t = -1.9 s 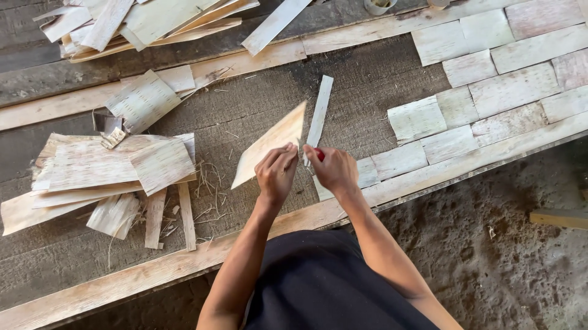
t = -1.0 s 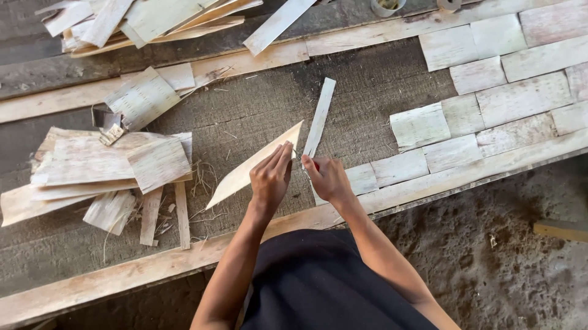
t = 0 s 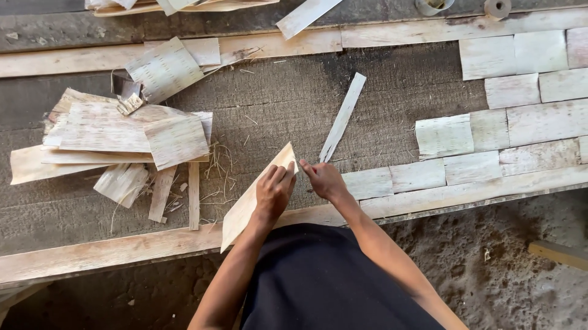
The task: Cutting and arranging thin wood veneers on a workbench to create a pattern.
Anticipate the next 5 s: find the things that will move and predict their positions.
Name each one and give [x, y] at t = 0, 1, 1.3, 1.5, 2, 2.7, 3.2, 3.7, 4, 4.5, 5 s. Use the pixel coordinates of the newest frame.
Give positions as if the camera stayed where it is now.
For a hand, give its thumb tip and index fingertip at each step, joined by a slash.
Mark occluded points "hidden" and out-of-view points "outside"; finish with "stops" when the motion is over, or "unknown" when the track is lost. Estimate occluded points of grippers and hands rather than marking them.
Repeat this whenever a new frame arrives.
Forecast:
large pinkish veneer sheet: [255, 195] [244, 198] [238, 203] [236, 204] [233, 204] [237, 205] [240, 205] [242, 205] stops
red utility knife: [311, 172] [305, 184] [298, 194] [294, 198] [292, 195] [296, 183] [297, 188] [299, 177] [299, 186] [299, 172] [298, 176]
left hand: [292, 171]/[294, 163] [276, 174]/[279, 169] [267, 182]/[272, 178] [264, 185]/[268, 183] [263, 183]/[266, 181] [270, 183]/[273, 182] [273, 187]/[275, 175] [277, 188]/[280, 175] [277, 187]/[279, 175] [277, 182]/[279, 171] [269, 186]/[274, 165]
right hand: [300, 163]/[318, 187] [292, 176]/[311, 197] [282, 188]/[303, 206] [279, 191]/[299, 213] [278, 187]/[300, 210] [281, 177]/[305, 199] [284, 181]/[305, 204] [284, 170]/[305, 194] [285, 180]/[307, 203] [285, 165]/[305, 187] [284, 168]/[303, 192]

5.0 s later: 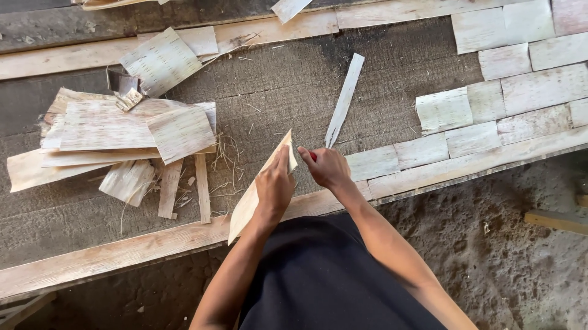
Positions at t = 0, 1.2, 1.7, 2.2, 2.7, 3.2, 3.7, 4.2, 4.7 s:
large pinkish veneer sheet: [260, 187] [258, 190] [263, 193] [260, 189] [259, 191] [262, 193] [273, 196] [262, 207] [257, 212]
red utility knife: [312, 156] [309, 154] [311, 149] [309, 149] [311, 151] [310, 159] [324, 156] [326, 171] [303, 184]
left hand: [283, 170]/[287, 147] [282, 172]/[287, 151] [289, 177]/[297, 156] [286, 172]/[292, 152] [286, 172]/[291, 151] [289, 177]/[296, 158] [293, 177]/[282, 152] [282, 163]/[280, 164] [270, 155]/[269, 171]
right hand: [298, 149]/[319, 172] [296, 146]/[315, 168] [298, 142]/[317, 165] [296, 142]/[315, 165] [297, 146]/[317, 167] [296, 150]/[309, 172] [306, 158]/[306, 155] [335, 150]/[316, 181] [295, 176]/[314, 191]

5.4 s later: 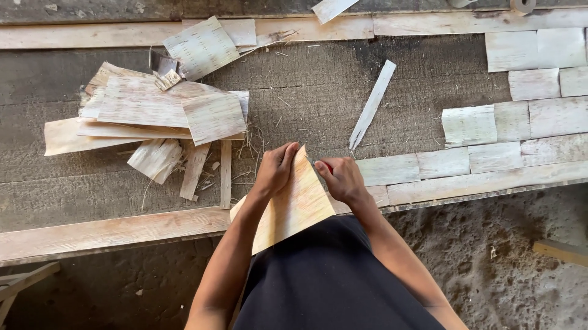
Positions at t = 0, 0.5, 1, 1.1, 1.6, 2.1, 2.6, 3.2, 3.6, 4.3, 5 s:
large pinkish veneer sheet: [285, 200] [286, 202] [286, 204] [287, 206] [298, 214] [252, 190] [256, 191] [300, 157] [300, 131] [298, 136] [287, 147]
red utility knife: [326, 169] [325, 166] [327, 172] [327, 171] [335, 158] [345, 162] [341, 159] [340, 162] [333, 164] [352, 165] [348, 156]
left hand: [296, 144]/[298, 161] [297, 149]/[300, 165] [299, 151]/[298, 169] [299, 152]/[299, 172] [319, 164]/[323, 178] [303, 150]/[291, 155] [307, 167]/[300, 154] [299, 148]/[300, 144] [303, 147]/[308, 144] [331, 149]/[335, 150] [327, 155]/[333, 154]
right hand: [315, 160]/[331, 177] [314, 159]/[331, 175] [318, 166]/[334, 182] [316, 164]/[334, 181] [326, 143]/[338, 165] [324, 158]/[323, 160] [318, 156]/[318, 155] [341, 151]/[336, 173] [318, 161]/[339, 174] [338, 160]/[355, 174] [336, 147]/[345, 166]

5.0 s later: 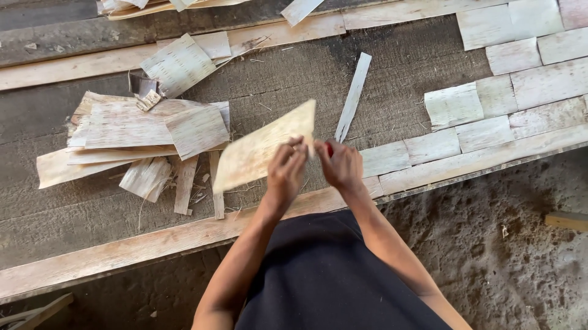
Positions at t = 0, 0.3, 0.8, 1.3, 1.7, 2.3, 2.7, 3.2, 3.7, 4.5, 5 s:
large pinkish veneer sheet: [265, 148] [268, 145] [267, 148] [272, 158] [284, 158] [262, 188] [279, 194] [328, 199] [381, 181] [374, 127] [376, 125]
red utility knife: [329, 150] [341, 148] [325, 156] [327, 149] [338, 140] [330, 166] [337, 177] [390, 185] [452, 171] [440, 124] [438, 115]
narrow veneer strip with split end: [354, 97] [354, 97] [354, 97] [354, 97] [354, 97] [354, 97] [354, 97] [354, 97] [355, 87] [286, 99] [286, 99]
left hand: [305, 152]/[311, 150] [305, 150]/[307, 152] [304, 149]/[305, 155] [306, 156]/[307, 161] [291, 154]/[292, 153] [290, 155]/[286, 138] [300, 145]/[298, 136] [331, 132]/[324, 127] [350, 120]/[338, 110] [332, 135]/[327, 134] [343, 140]/[333, 136]
right hand: [316, 143]/[328, 160] [336, 136]/[343, 160] [314, 151]/[329, 166] [317, 141]/[332, 162] [329, 127]/[338, 155] [310, 174]/[319, 177] [322, 179]/[329, 183] [377, 182]/[378, 184] [436, 166]/[439, 169] [426, 119]/[429, 122] [425, 121]/[430, 120]

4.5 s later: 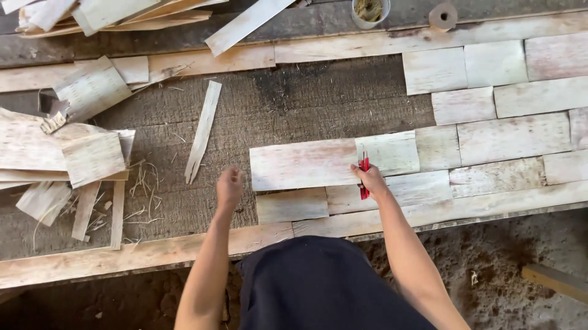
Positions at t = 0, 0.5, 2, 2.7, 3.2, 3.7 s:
red utility knife: [365, 172] [362, 163] [362, 159] [325, 180] [332, 189] [337, 191]
left hand: [241, 174]/[239, 171] [257, 179]/[250, 172] [261, 184]/[250, 169] [288, 199]/[281, 161] [261, 209]/[252, 200] [256, 210]/[253, 200]
right hand: [350, 165]/[355, 169] [347, 169]/[355, 167] [353, 165]/[354, 166] [319, 194]/[326, 184] [325, 199]/[330, 194] [324, 201]/[332, 196]

